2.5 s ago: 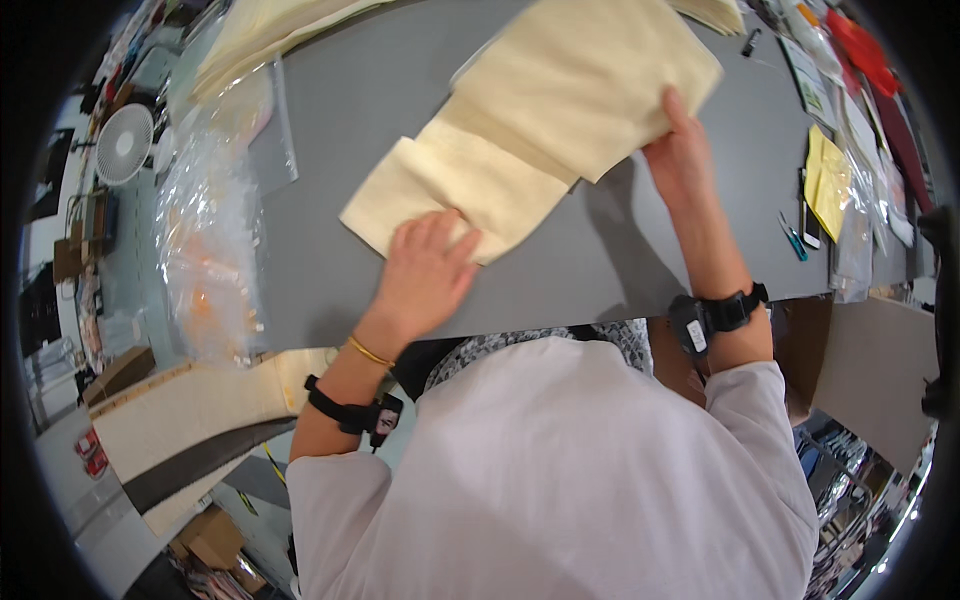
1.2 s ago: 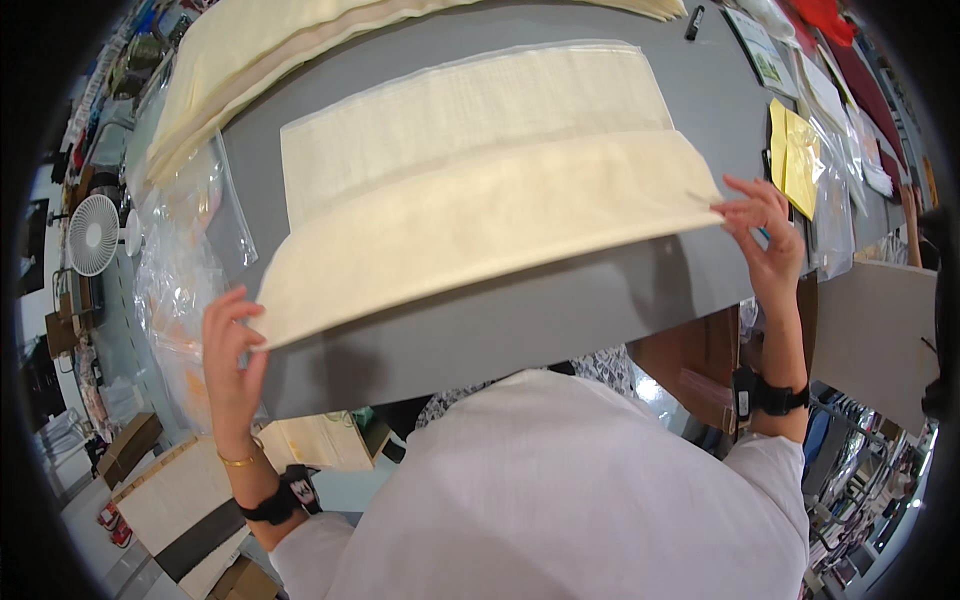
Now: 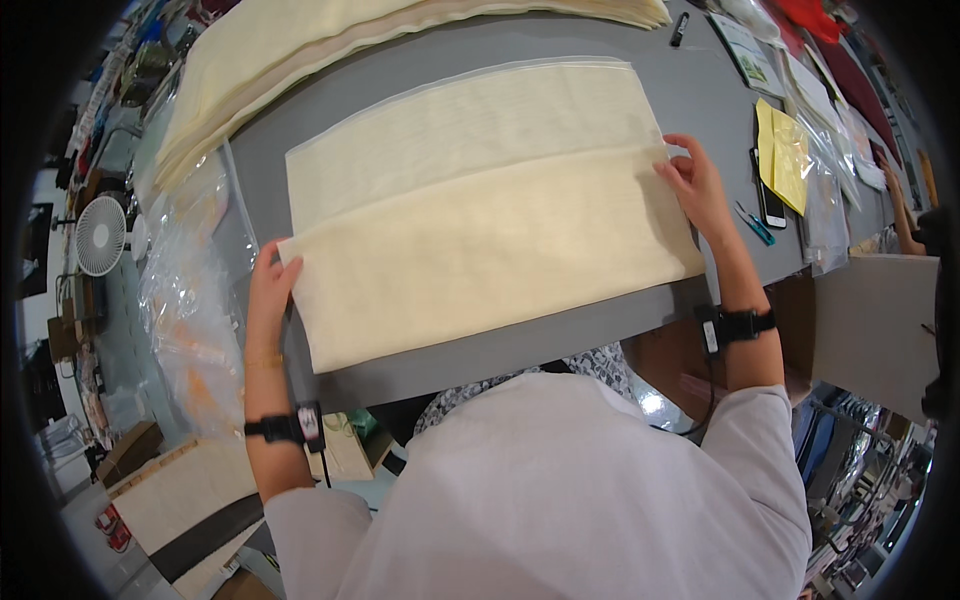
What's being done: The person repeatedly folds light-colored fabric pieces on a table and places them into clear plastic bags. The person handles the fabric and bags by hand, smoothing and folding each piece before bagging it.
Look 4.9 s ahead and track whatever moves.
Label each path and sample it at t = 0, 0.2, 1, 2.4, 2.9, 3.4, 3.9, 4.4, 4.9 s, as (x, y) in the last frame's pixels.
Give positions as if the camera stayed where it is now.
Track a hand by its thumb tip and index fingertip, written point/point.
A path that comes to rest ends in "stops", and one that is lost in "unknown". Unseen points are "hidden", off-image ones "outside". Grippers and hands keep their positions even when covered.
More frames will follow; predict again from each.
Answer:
cream fabric piece: (480, 217) (487, 210) (462, 155) (412, 232) (417, 246) (460, 232) (493, 223) (492, 249) (474, 241)
clear zip bag with orange print: (210, 225) (210, 225) (210, 225) (210, 225) (210, 225) (216, 217) (216, 193) (353, 195) (372, 202)
left hand: (300, 267)/(294, 249) (326, 368)/(317, 326) (279, 184)/(270, 178) (351, 263)/(349, 249) (383, 315)/(360, 269) (259, 209)/(242, 202) (260, 228)/(258, 204) (438, 270)/(408, 237) (424, 263)/(418, 230)
right hand: (658, 171)/(661, 155) (682, 265)/(681, 227) (604, 74)/(622, 70) (397, 264)/(400, 226) (527, 249)/(485, 225) (474, 281)/(442, 226) (515, 278)/(478, 228) (457, 291)/(445, 237) (459, 250)/(446, 224)

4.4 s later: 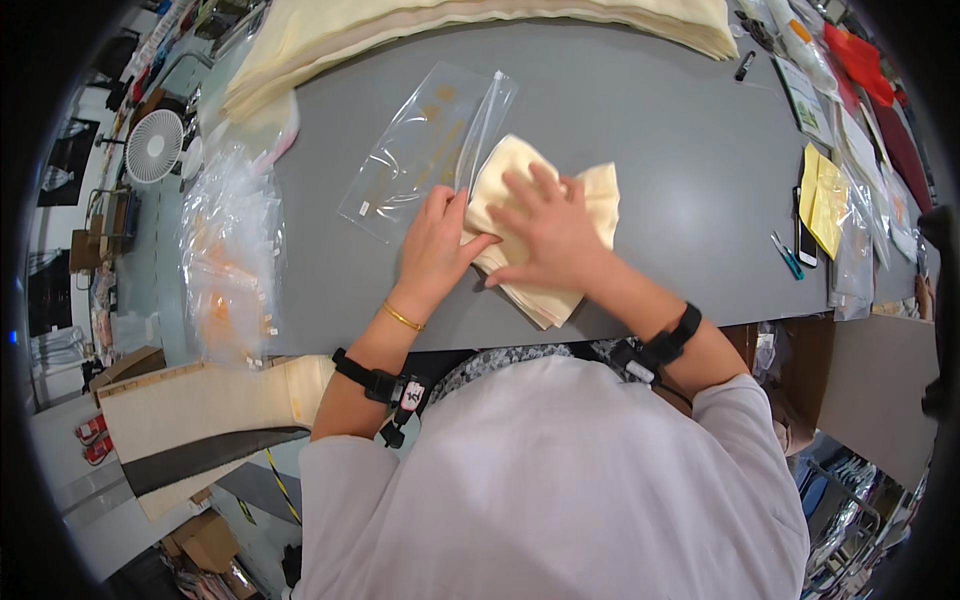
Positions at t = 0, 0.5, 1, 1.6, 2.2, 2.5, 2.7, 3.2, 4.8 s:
cream fabric piece: (543, 228) (529, 216) (476, 170) (430, 148) (438, 170) (433, 165) (433, 168) (424, 165) (434, 188)
clear zip bag with orange print: (425, 150) (441, 161) (437, 151) (432, 147) (440, 169) (435, 167) (434, 169) (427, 167) (436, 191)
left hand: (488, 237)/(467, 201) (476, 229)/(477, 196) (464, 268)/(476, 227) (512, 274)/(489, 216) (438, 173)/(440, 131) (440, 175)/(437, 129) (456, 174)/(449, 131) (448, 172)/(443, 133) (439, 222)/(446, 172)
right hand: (502, 261)/(502, 208) (513, 223)/(506, 195) (494, 213)/(471, 170) (447, 187)/(416, 168) (493, 226)/(471, 164) (484, 223)/(461, 168) (472, 245)/(480, 226) (472, 245)/(479, 231) (625, 222)/(646, 200)

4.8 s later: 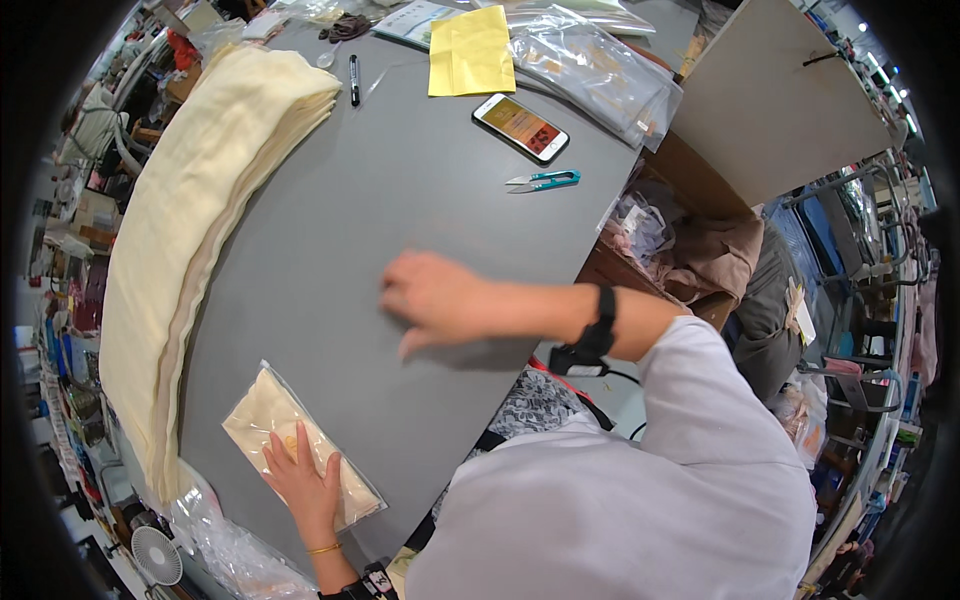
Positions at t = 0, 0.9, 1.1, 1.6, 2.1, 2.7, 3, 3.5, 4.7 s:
cream fabric piece: (300, 446) (309, 448) (313, 444) (315, 440) (318, 430) (344, 506) outside outside hidden
clear zip bag with orange print: (303, 446) (312, 448) (316, 444) (317, 438) (320, 430) (343, 504) outside outside hidden
left hand: (327, 459)/(293, 429) (265, 354)/(270, 357) (262, 350)/(267, 351) (241, 387)/(231, 378) (359, 427)/(298, 415) (335, 509)/(314, 504) outside/(377, 595) (434, 597)/outside unknown
right hand: (404, 338)/(401, 300) (286, 369)/(291, 366) (333, 422)/(339, 419) (412, 457)/(432, 445) (298, 363)/(273, 341) (306, 469)/(310, 461) outside (345, 521)/(338, 520) (309, 222)/(312, 216)

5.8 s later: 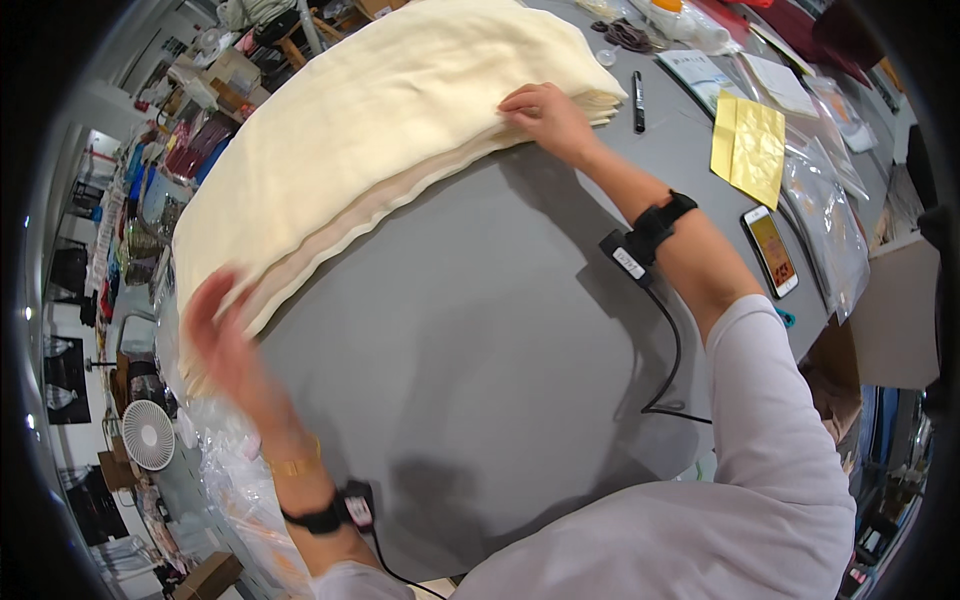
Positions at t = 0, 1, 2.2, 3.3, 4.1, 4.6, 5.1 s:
cream fabric piece with red tag: (367, 127) (346, 135) (464, 384) (437, 475) (498, 422) (388, 511) (382, 348)
left hand: (230, 320)/(228, 290) (259, 249)/(288, 256) (325, 326)/(325, 290) (451, 467)/(432, 456) (304, 508)/(284, 498) (167, 598)/(153, 589) unknown
right hand: (507, 117)/(503, 111) (558, 91)/(554, 89) (684, 305)/(692, 298) (511, 405)/(506, 402) (529, 246)/(528, 224) unknown

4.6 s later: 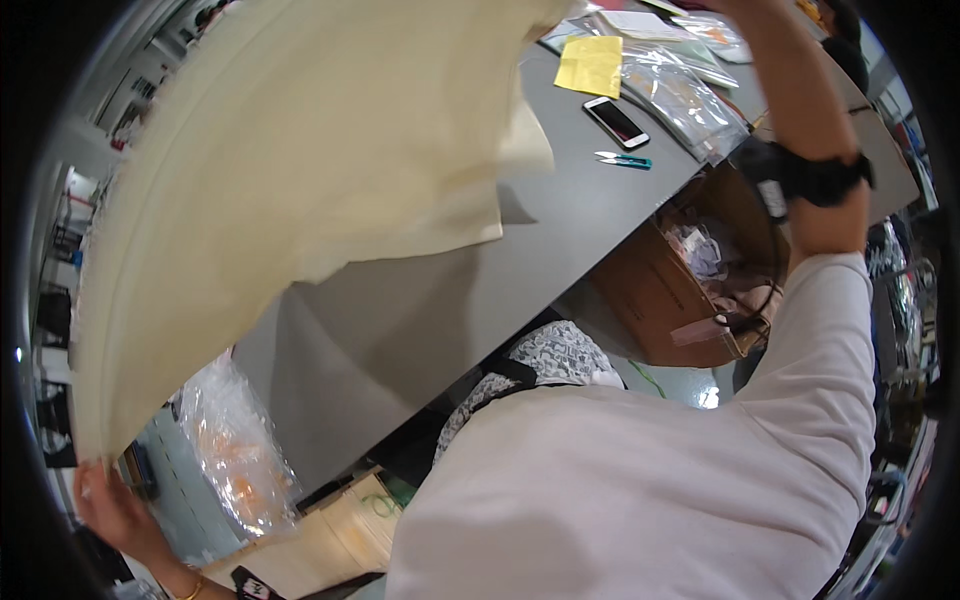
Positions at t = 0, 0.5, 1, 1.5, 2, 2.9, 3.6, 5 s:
cream fabric piece with red tag: (300, 150) (328, 239) (399, 274) (401, 282) (401, 282) (416, 313) (404, 301) (383, 272)
right hand: outside outside (418, 58)/(422, 54) (604, 148)/(629, 117) (599, 146)/(624, 114) (607, 316)/(581, 314) (504, 197)/(507, 204) (479, 176)/(499, 171)

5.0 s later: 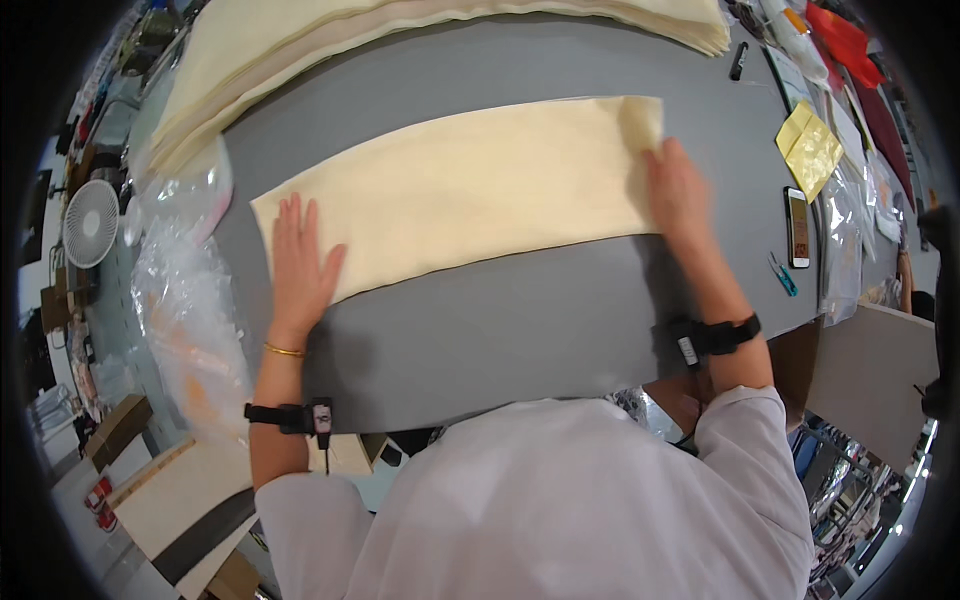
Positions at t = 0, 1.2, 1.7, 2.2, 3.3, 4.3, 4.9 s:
cream fabric piece with red tag: (465, 187) (443, 240) (536, 229) (545, 240) (559, 195) (522, 218) (561, 248)
clear zip bag with orange print: hidden hidden hidden (197, 365) (474, 256) (246, 115) (410, 219)
left hand: (341, 246)/(311, 197) (356, 264)/(339, 214) (510, 345)/(499, 274) (179, 349)/(182, 354) (308, 338)/(303, 338) (304, 210)/(286, 179) (424, 280)/(425, 243)
right hand: (644, 155)/(665, 165) (466, 267)/(488, 186) (592, 203)/(582, 143) (514, 275)/(490, 216) (365, 350)/(369, 326) (526, 217)/(529, 157) (525, 255)/(519, 234)

